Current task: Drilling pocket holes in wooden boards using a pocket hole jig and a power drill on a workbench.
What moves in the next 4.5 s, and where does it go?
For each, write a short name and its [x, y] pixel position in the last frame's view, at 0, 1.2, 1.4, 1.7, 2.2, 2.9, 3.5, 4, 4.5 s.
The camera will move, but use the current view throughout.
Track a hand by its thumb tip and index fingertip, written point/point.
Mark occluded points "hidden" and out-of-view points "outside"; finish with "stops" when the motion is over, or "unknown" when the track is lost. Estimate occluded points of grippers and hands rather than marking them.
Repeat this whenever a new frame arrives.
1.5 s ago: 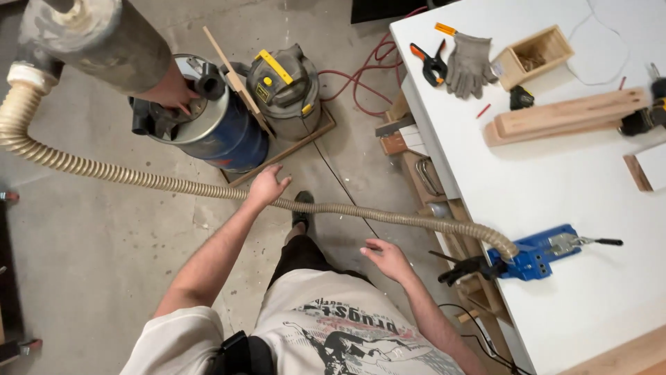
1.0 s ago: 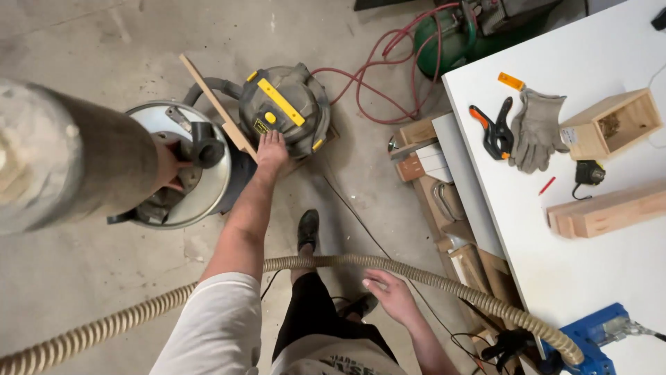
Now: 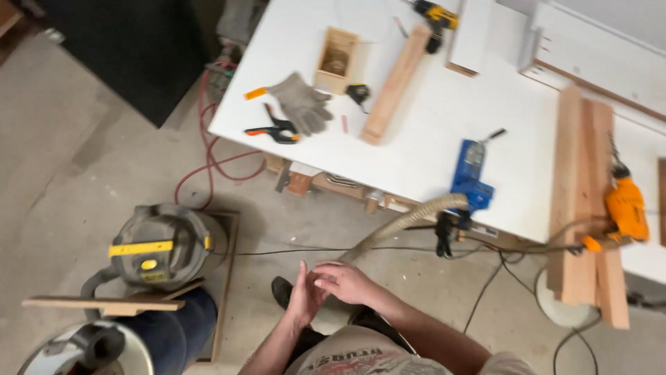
beige corrugated vacuum hose: [380, 234] [378, 254] [375, 246] [406, 242] outside outside outside outside outside
left hand: [303, 262]/[333, 266] [440, 205]/[439, 192] [423, 195]/[420, 183] [422, 195]/[415, 189] [393, 294]/[386, 281] outside outside unknown
right hand: [317, 281]/[312, 272] [472, 206]/[475, 177] [473, 207]/[477, 177] [474, 206]/[478, 177] [400, 333]/[386, 315] outside outside [294, 327]/[296, 301] [461, 277]/[456, 267]

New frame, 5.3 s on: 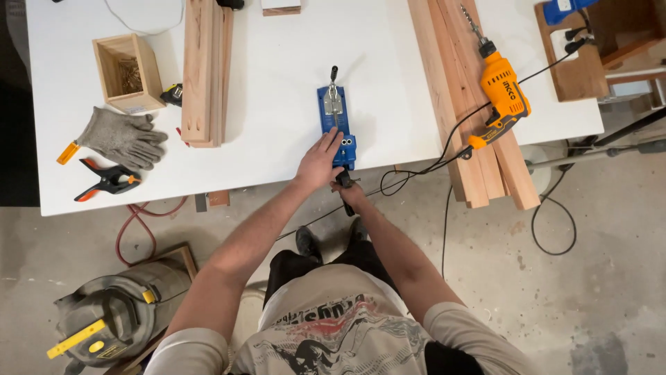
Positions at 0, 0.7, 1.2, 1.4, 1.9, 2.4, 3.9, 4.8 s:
beige corrugated vacuum hose: [253, 292] [253, 292] [253, 292] [253, 292] [253, 292] [253, 292] outside hidden
black and blue bar clamp: [346, 190] [348, 203] [270, 145] [276, 132] [262, 97] [272, 97] stops
left hand: [340, 167]/[341, 134] [341, 164]/[339, 131] [272, 199]/[269, 204] [273, 176]/[270, 185] [277, 143]/[277, 147] [254, 288]/[251, 289] outside outside
right hand: [330, 181]/[334, 187] [346, 213]/[345, 211] [292, 130]/[280, 151] [317, 133]/[285, 147] [273, 196]/[271, 189] [285, 183]/[285, 183] [281, 353]/[268, 344] outside

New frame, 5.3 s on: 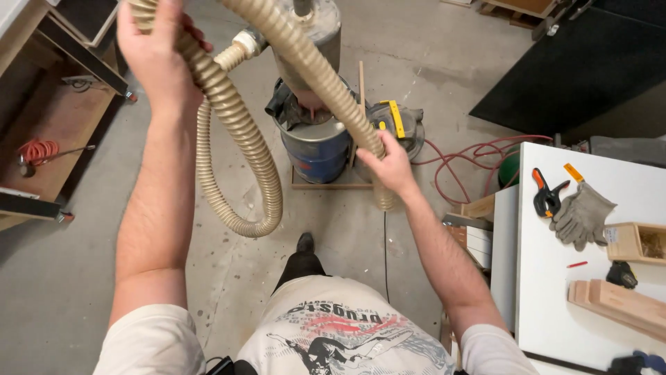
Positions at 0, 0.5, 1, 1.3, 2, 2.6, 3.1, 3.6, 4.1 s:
beige corrugated vacuum hose: [241, 127] [206, 1] [268, 30] [266, 37] hidden hidden hidden hidden hidden
left hand: outside/[162, 5] outside [252, 15]/[248, 1] [258, 20]/outside [441, 264]/[463, 267] [518, 351]/[529, 337] [545, 366]/[560, 357] outside outside

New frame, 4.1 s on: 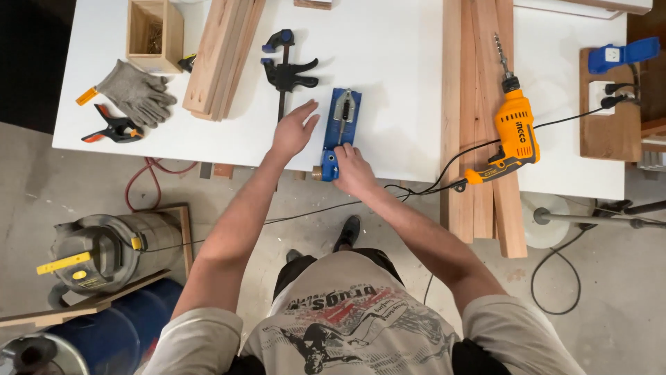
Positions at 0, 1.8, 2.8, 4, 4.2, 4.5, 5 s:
black and blue bar clamp: [284, 80] [284, 80] [284, 80] [282, 60] [223, 78] [103, 86] [98, 8]
left hand: [316, 116]/[317, 107] [290, 169]/[298, 164] [301, 188]/[299, 175] [242, 235]/[245, 226] [236, 195]/[237, 181] [150, 165]/[158, 174] [94, 66]/[95, 74]
right hand: [338, 183]/[337, 155] [329, 183]/[333, 173] [322, 193]/[326, 189] [277, 163]/[280, 178] [256, 208]/[253, 205] [207, 226]/[206, 209] [260, 171]/[274, 148]

